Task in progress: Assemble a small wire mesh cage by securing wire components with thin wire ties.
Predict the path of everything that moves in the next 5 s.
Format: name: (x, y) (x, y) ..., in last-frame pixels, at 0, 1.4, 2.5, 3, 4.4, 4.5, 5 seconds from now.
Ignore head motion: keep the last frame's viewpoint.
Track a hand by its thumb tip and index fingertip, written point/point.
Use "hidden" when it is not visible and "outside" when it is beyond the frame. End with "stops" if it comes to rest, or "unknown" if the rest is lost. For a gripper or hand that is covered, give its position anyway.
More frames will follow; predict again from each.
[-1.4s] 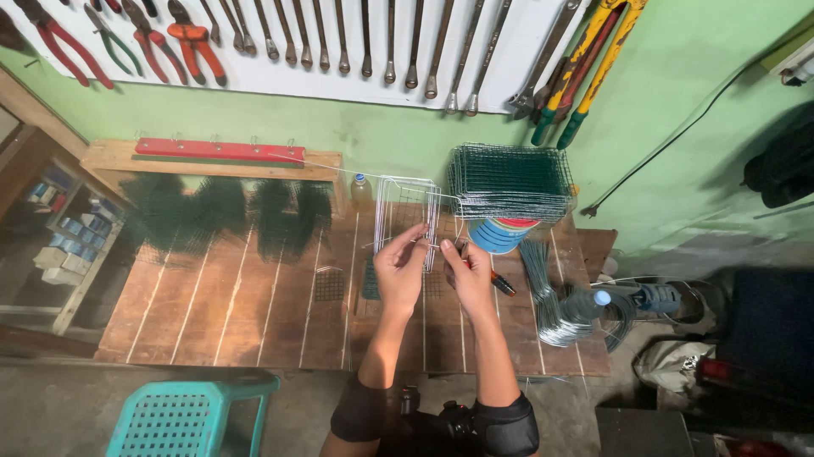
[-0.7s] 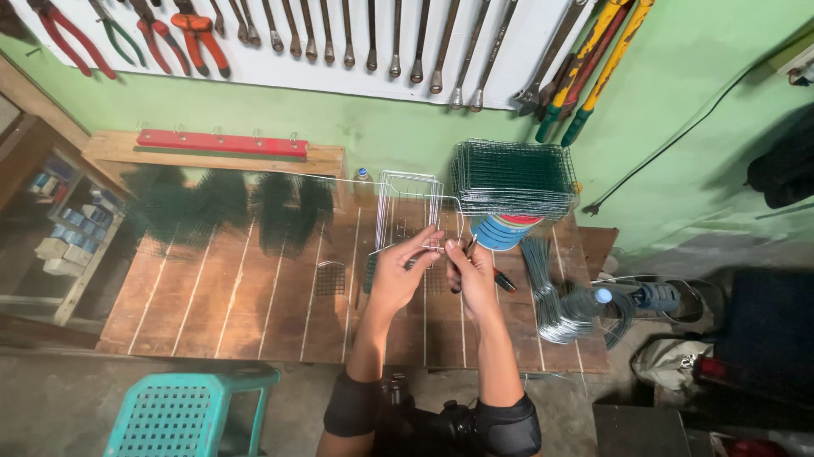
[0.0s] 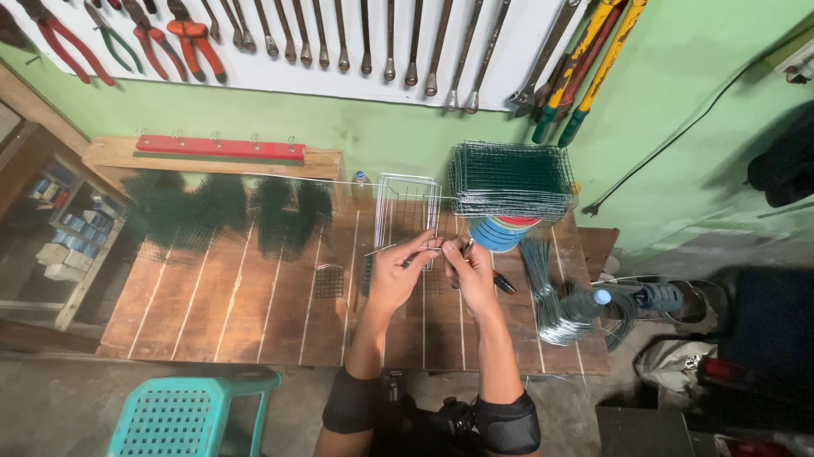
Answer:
bent silver wire frame: (439, 209) (437, 209) (417, 270) (411, 234) (427, 229) stops
left hand: (431, 253)/(431, 229) (439, 249)/(431, 224) (404, 238)/(397, 222) (386, 230)/(361, 196) (406, 236)/(397, 238) (406, 238)/(397, 239) (410, 240)/(402, 226)
right hand: (448, 244)/(446, 256) (455, 243)/(456, 256) (449, 243)/(441, 237) (458, 237)/(452, 242) (465, 240)/(457, 244) (464, 241)/(457, 242) (468, 241)/(462, 246)

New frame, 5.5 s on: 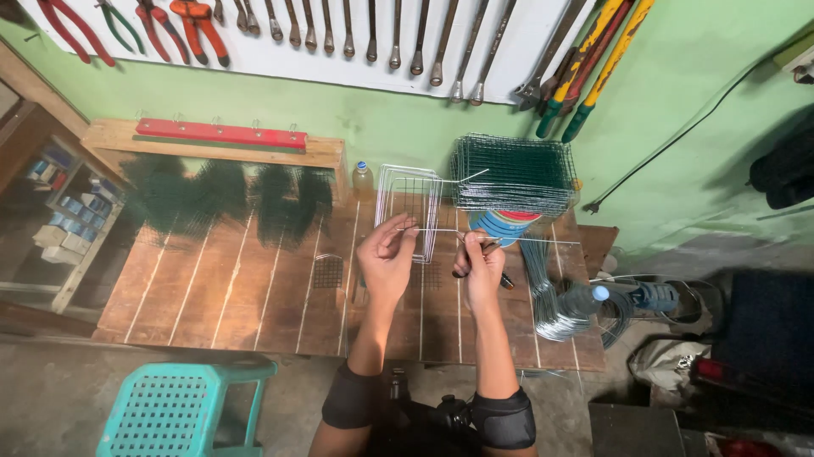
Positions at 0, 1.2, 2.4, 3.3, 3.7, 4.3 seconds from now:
left hand: (412, 231)/(406, 214) (421, 234)/(410, 207) (412, 228)/(404, 213) (436, 240)/(432, 211) (435, 237)/(427, 213) (434, 235)/(429, 217)

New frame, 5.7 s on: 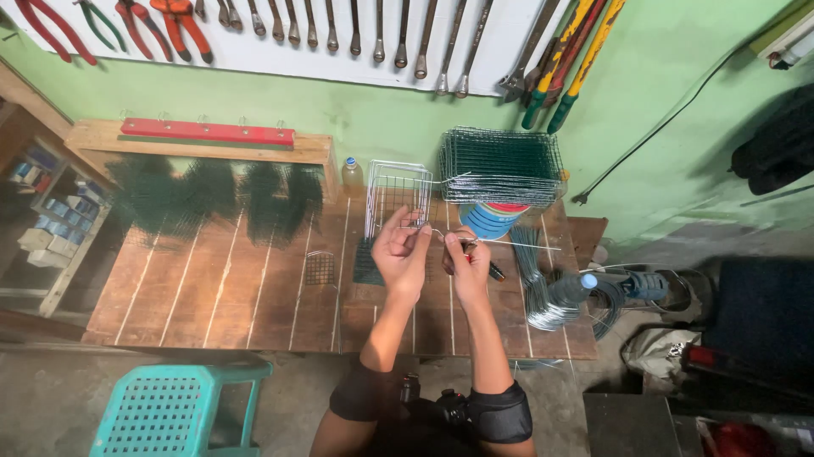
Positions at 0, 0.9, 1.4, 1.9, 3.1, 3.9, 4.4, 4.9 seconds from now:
bent silver wire frame: (422, 222) (423, 220) (431, 217) (431, 227) (302, 202) (323, 261) stops
red-handled pliers: (462, 254) (465, 252) (470, 250) (471, 242) (345, 219) (342, 278) stops
small wire mesh panel: (319, 269) (319, 269) (319, 269) hidden (300, 191) (322, 252) (326, 257) (327, 258)
left hand: (427, 230)/(405, 206) (435, 233)/(412, 200) (420, 231)/(389, 193) (380, 211)/(383, 192) (284, 198)/(280, 173) (312, 271)/(304, 251) (314, 273)/(312, 259) (314, 273)/(313, 260)
right hand: (450, 236)/(449, 247) (456, 234)/(448, 242) (464, 232)/(458, 239) (464, 239)/(460, 217) (327, 214)/(330, 212) (336, 280)/(338, 270) (336, 284)/(344, 269) (331, 284)/(342, 266)

